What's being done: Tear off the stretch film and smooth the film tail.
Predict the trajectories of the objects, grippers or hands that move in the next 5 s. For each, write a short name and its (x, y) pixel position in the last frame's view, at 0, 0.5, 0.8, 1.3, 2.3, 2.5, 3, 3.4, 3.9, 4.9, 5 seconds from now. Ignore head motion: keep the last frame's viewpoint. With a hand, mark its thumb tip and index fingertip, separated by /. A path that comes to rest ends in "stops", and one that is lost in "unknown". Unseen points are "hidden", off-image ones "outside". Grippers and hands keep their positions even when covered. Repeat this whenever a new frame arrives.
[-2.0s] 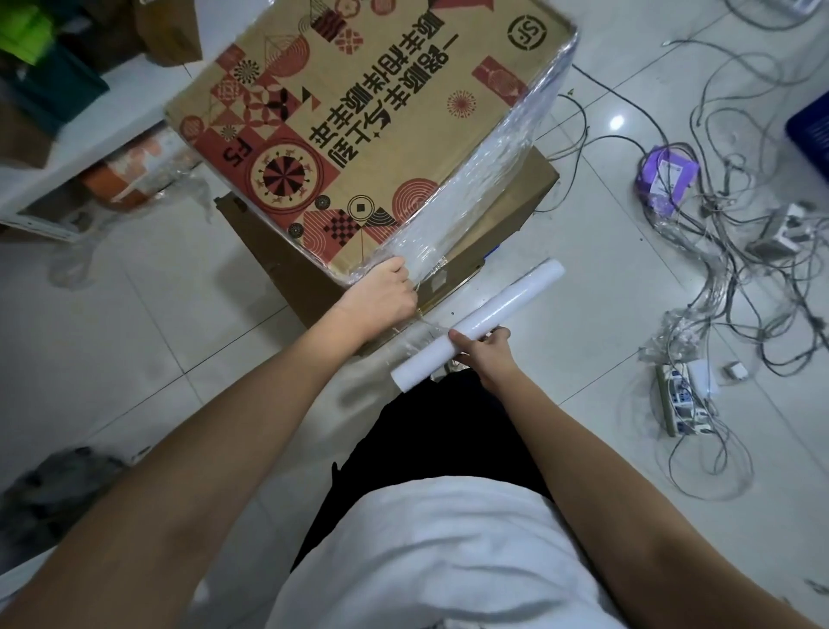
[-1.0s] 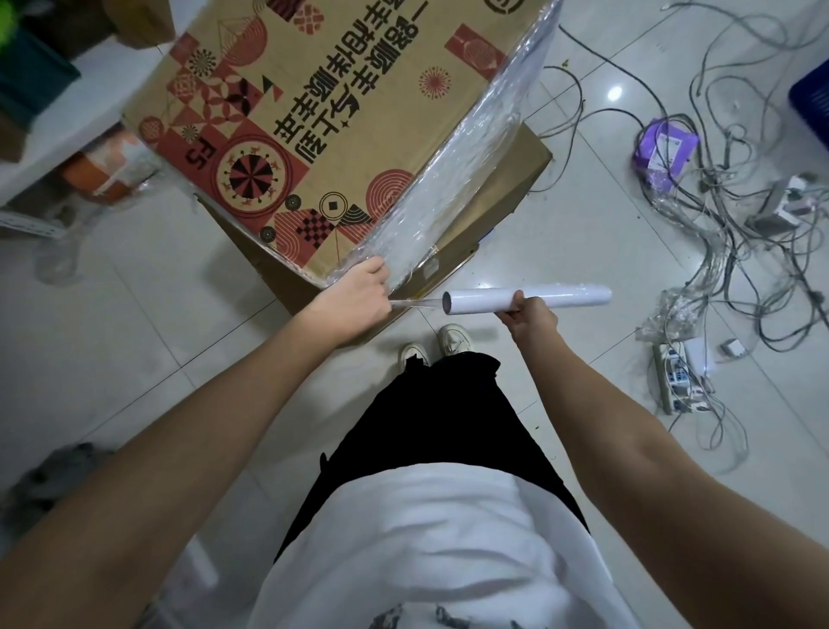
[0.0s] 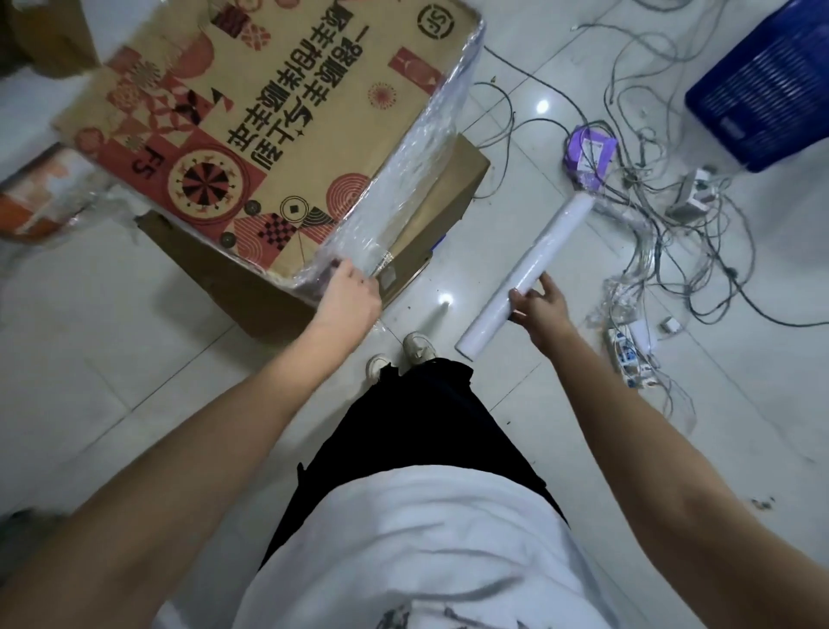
white stretch film roll: (526, 275) (461, 281) (437, 255) (283, 316) (231, 288) (237, 288) (253, 285) (248, 281) (225, 274) hidden hidden
left hand: (362, 298)/(370, 279) (471, 288)/(458, 282) (455, 269)/(442, 256) (295, 322)/(249, 347) (204, 276)/(191, 283) (206, 269)/(195, 280) (215, 258)/(198, 266) (219, 256)/(204, 271) (210, 273)/(204, 282) (325, 310)/(313, 259) (334, 303)/(325, 253)
right hand: (508, 294)/(528, 274) (456, 317)/(467, 265) (443, 300)/(443, 260) (277, 386)/(268, 336) (200, 301)/(217, 292) (215, 307)/(235, 295) (235, 309)/(254, 294) (238, 311)/(256, 289) (211, 318)/(237, 297) (366, 364)/(395, 345) (358, 363)/(389, 344)

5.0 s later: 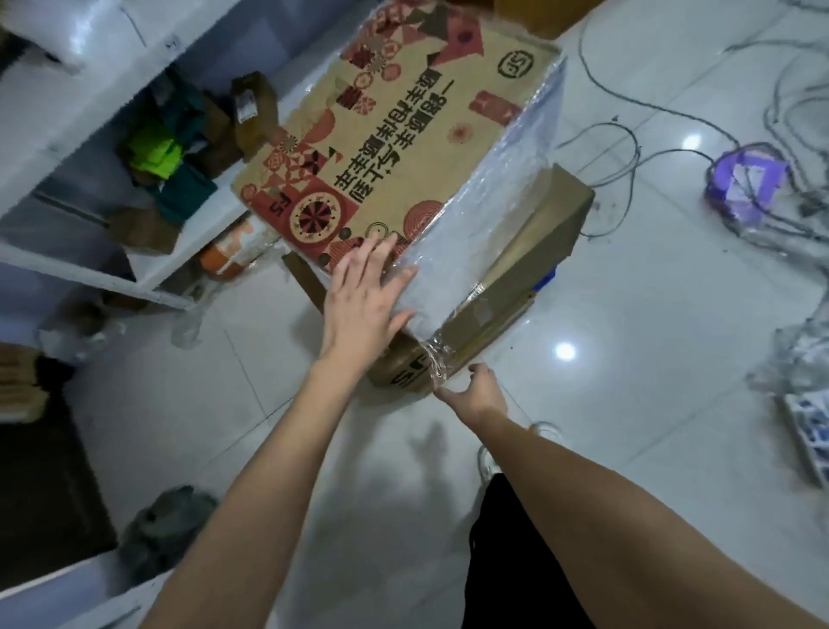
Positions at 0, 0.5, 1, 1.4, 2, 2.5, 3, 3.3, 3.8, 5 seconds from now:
left hand: (407, 317)/(402, 270) (414, 290)/(400, 288) (422, 295)/(408, 291) (427, 300)/(413, 295) (412, 305)/(407, 301) (417, 304)/(410, 304) (413, 297)/(414, 294) (410, 292)/(411, 290) (414, 289)/(414, 289) (422, 292)/(414, 286)
right hand: (434, 385)/(469, 371) (438, 361)/(445, 358) (437, 353)/(428, 355) (423, 349)/(416, 357) (430, 351)/(427, 355) (441, 385)/(443, 366) (431, 360)/(430, 354) (439, 366)/(435, 359) (454, 350)/(453, 351) (475, 330)/(466, 329)

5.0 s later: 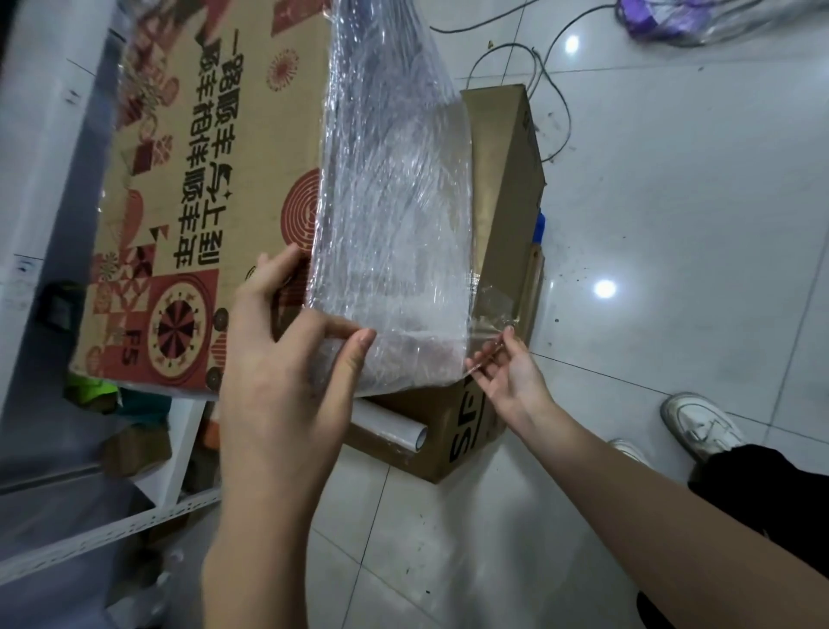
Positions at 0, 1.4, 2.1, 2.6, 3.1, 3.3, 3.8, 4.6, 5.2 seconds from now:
left hand: (366, 335)/(352, 334) (340, 315)/(328, 328) (338, 314)/(328, 323) (326, 308)/(272, 273) (465, 394)/(464, 328) (483, 392)/(481, 332) (461, 375)/(476, 311) (441, 385)/(428, 309) (357, 296)/(318, 235)
right hand: (502, 330)/(490, 336) (508, 332)/(491, 343) (481, 304)/(471, 320) (484, 301)/(488, 305) (477, 310)/(469, 298) (471, 310)/(479, 288) (461, 327)/(459, 299) (448, 324)/(457, 294) (441, 309)/(458, 289)

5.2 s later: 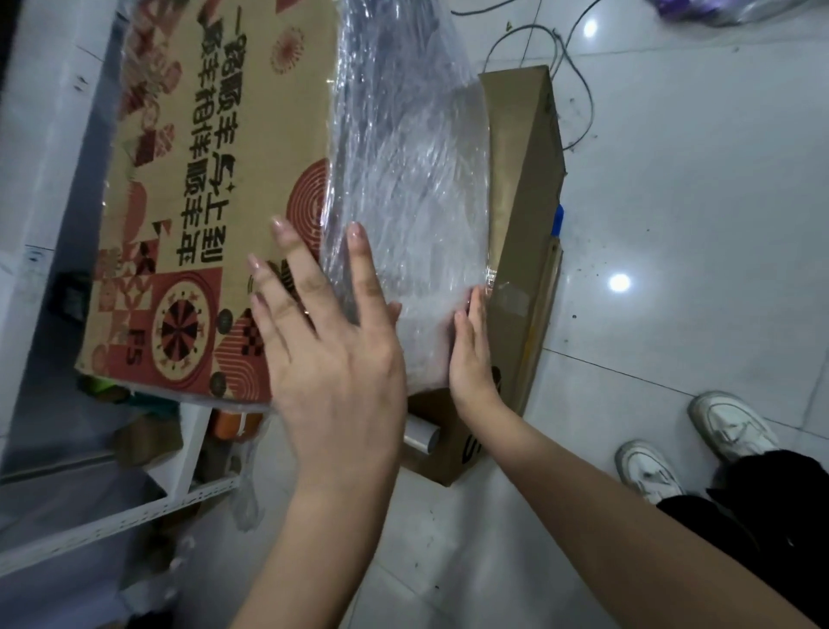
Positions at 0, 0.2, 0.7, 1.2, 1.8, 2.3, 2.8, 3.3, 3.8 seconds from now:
film-wrapped cardboard box with red print: (240, 169) (240, 169) (240, 169) (240, 169) (224, 168) (264, 182) (258, 172) (266, 166) (243, 157)
left hand: (376, 295)/(336, 229) (343, 286)/(337, 228) (354, 278)/(297, 221) (341, 290)/(307, 239) (306, 319)/(208, 398) (232, 317)/(250, 381) (217, 322)/(245, 374) (198, 317)/(220, 364) (145, 361)/(140, 412)
right hand: (460, 307)/(478, 285) (460, 309)/(477, 286) (474, 302)/(481, 289) (476, 375)/(458, 398) (530, 102)/(557, 126) outside outside outside outside

